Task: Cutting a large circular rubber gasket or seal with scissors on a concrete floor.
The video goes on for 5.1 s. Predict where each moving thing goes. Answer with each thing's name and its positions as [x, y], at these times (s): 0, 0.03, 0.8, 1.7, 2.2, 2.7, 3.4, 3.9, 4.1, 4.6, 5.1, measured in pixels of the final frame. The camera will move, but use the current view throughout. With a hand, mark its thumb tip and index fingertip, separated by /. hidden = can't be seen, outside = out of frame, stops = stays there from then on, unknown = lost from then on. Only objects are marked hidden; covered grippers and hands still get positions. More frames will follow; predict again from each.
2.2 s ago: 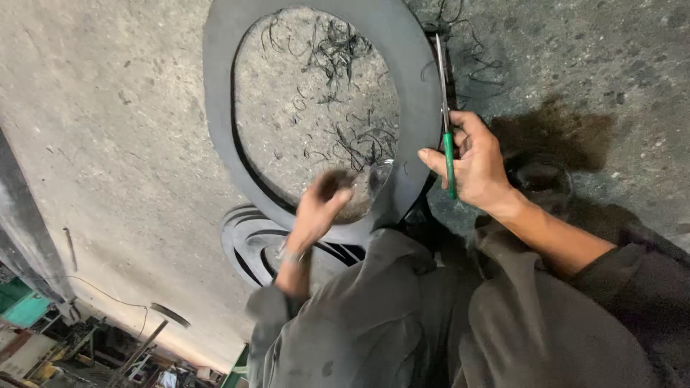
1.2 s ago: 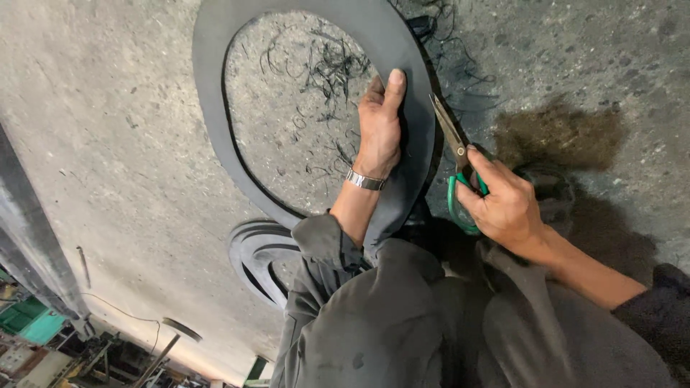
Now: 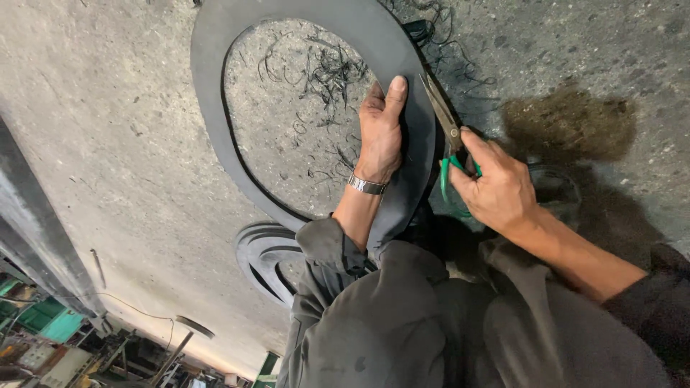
large gray rubber ring gasket: [313, 122] [313, 123] [324, 125] [311, 117] [311, 114] [308, 118] [305, 117] [323, 117] [328, 124] [313, 161] [306, 143]
green-handled scissors: [454, 140] [454, 140] [462, 95] [458, 86] [442, 73] [418, 45] outside outside outside [440, 104] [436, 132]
left hand: [399, 80]/[405, 72] [399, 81]/[405, 72] [415, 97]/[424, 87] [345, 40]/[368, 29] [360, 50]/[371, 34] [365, 59]/[381, 42] [401, 79]/[413, 65] [355, 208]/[345, 201] [360, 235]/[352, 234] [317, 255]/[296, 256] [380, 91]/[409, 94]
right hand: [448, 165]/[465, 128] [448, 165]/[465, 127] [468, 125]/[471, 84] [466, 122]/[468, 67] [449, 115]/[456, 56] [435, 86]/[429, 46] [384, 14]/outside [406, 24]/outside [410, 25]/outside [432, 143]/[445, 105] [429, 167]/[441, 129]

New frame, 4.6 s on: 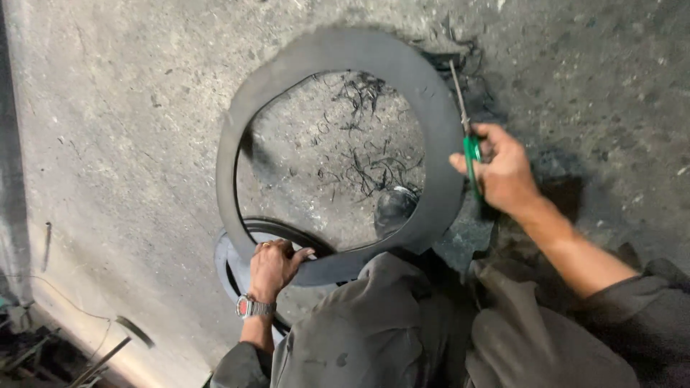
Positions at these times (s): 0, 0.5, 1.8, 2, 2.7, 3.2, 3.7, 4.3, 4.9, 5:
large gray rubber ring gasket: [340, 157] [340, 138] [349, 128] [351, 128] [345, 128] [336, 139] [331, 141] [323, 146] [332, 124] [344, 125]
green-handled scissors: [467, 129] [460, 150] [477, 148] [475, 134] [450, 86] [479, 135] [453, 112] [409, 77] [412, 32] [419, 33]
left hand: [316, 250]/[293, 249] [418, 108]/[440, 118] [426, 111]/[441, 118] [429, 111]/[441, 117] [423, 114]/[438, 110] [376, 76]/[401, 76] [380, 87]/[401, 83] [378, 92]/[396, 83] [427, 100]/[447, 98] [440, 112]/[447, 108]
right hand: [454, 161]/[469, 132] [449, 179]/[465, 150] [472, 174]/[485, 144] [473, 163]/[482, 133] [455, 114]/[457, 83] [482, 166]/[491, 124] [468, 141]/[458, 122] [424, 105]/[419, 73] [409, 63]/[412, 28] [419, 65]/[421, 30]

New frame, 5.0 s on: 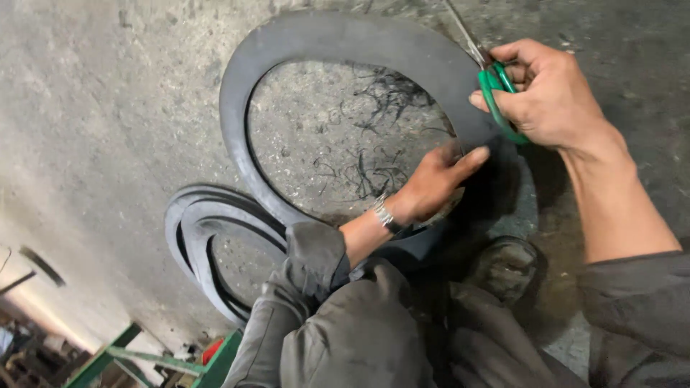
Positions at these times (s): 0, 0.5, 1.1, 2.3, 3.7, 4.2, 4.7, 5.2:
large gray rubber ring gasket: [371, 138] [392, 130] [358, 138] [355, 127] stops
green-handled scissors: [485, 65] [551, 77] [481, 170] [486, 229] [491, 162] [479, 126] [481, 95] [487, 110]
left hand: [481, 153]/[483, 146] [372, 229]/[357, 219] [332, 227]/[315, 210] [447, 143]/[453, 141] [454, 156]/[464, 154] [453, 163]/[462, 158] [458, 168]/[462, 166] [383, 220]/[375, 204]
right hand: [477, 100]/[486, 61] [532, 105]/[554, 75] [462, 193]/[475, 172] [477, 251]/[492, 228] [488, 185]/[499, 156] [488, 155]/[486, 136] [471, 117]/[485, 88] [472, 140]/[486, 111]

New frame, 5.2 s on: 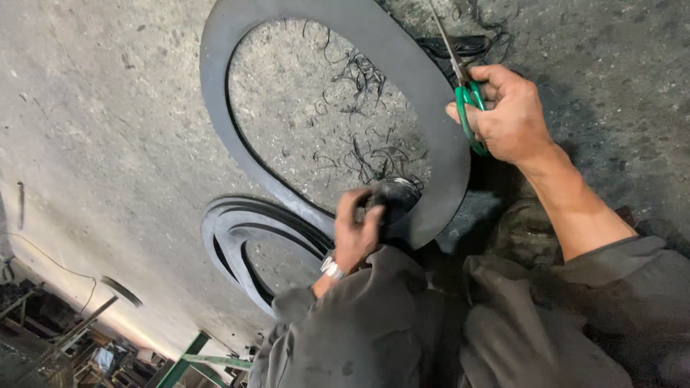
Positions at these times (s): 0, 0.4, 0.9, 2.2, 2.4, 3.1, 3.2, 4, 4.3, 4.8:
large gray rubber ring gasket: [334, 115] [349, 124] [334, 116] [342, 106] [343, 105] [352, 101] [352, 102] [344, 107] stops
green-handled scissors: [463, 78] [477, 97] [457, 163] [474, 146] [473, 129] [501, 69] [511, 99] [479, 112] [479, 76] [468, 40]
left hand: [377, 206]/[369, 192] [368, 237]/[347, 241] [384, 123]/[403, 121] [422, 97]/[437, 97] [425, 98]/[440, 94] [433, 102]/[451, 100] [432, 100]/[449, 96] [429, 102]/[445, 95] [433, 104]/[452, 97] [434, 106]/[450, 99]
right hand: [451, 111]/[463, 79] [464, 124]/[476, 98] [443, 187]/[456, 162] [465, 173]/[483, 141] [463, 158]/[483, 124] [483, 98]/[504, 70] [493, 120]/[513, 97] [474, 138]/[495, 108] [483, 107]/[477, 91] [470, 66]/[486, 35]

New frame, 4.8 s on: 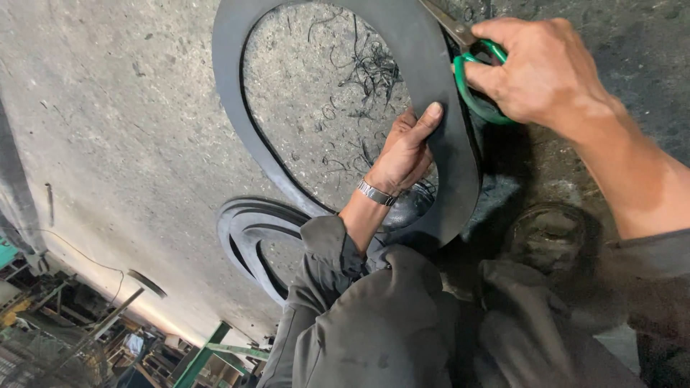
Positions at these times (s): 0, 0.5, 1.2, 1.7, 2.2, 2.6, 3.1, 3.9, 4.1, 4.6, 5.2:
large gray rubber ring gasket: [344, 111] [338, 111] [333, 119] [338, 118] [339, 123] [350, 126] [369, 134] [344, 130] [341, 123] stops
green-handled scissors: [465, 39] [481, 68] [472, 116] [458, 94] [455, 37] [462, 23] [511, 55] [482, 161] [487, 183] stops
left hand: [433, 107]/[449, 99] [429, 103]/[430, 76] [380, 46]/[399, 33] [385, 52]/[401, 42] [409, 74]/[422, 52] [385, 246]/[372, 234] [372, 262]/[344, 261] [425, 96]/[444, 95] [423, 90]/[440, 87] [427, 95]/[437, 90] [431, 97]/[439, 90]
right hand: [468, 66]/[483, 33] [470, 91]/[483, 69] [467, 145]/[487, 104] [455, 125]/[471, 83] [437, 78]/[461, 27] [447, 65]/[478, 11] [492, 92]/[522, 52] [463, 188]/[490, 157] [477, 205]/[500, 176] stops

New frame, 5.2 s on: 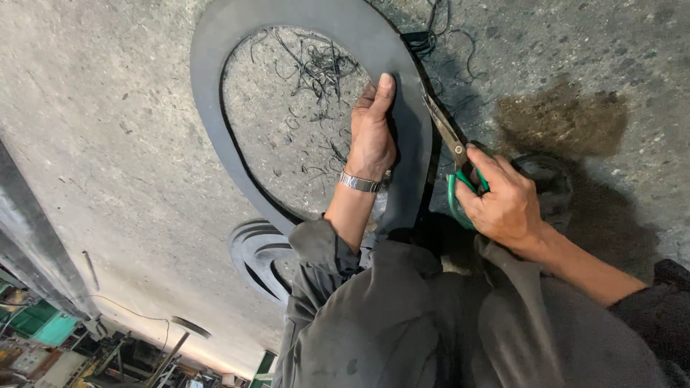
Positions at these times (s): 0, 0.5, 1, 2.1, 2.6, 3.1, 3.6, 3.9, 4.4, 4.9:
large gray rubber ring gasket: [310, 124] [314, 126] [313, 126] [308, 128] [305, 128] [319, 115] [335, 110] [331, 129] [300, 139] [305, 126]
green-handled scissors: [459, 156] [456, 133] [451, 114] [423, 37] [414, 26] outside outside [447, 30] [429, 133] [467, 162]
left hand: [386, 79]/[396, 69] [390, 83]/[400, 73] [395, 87]/[404, 77] [391, 94]/[401, 81] [387, 94]/[396, 79] [434, 131]/[426, 108] [357, 229]/[355, 227] [319, 245]/[301, 250] [374, 112]/[392, 107] [381, 87]/[398, 86]
right hand: [458, 178]/[471, 143] [450, 164]/[459, 134] [447, 145]/[462, 104] [436, 59]/[438, 25] [419, 45]/[422, 10] outside [424, 22]/outside [437, 77]/[458, 26] [419, 171]/[425, 140] [465, 187]/[479, 150]

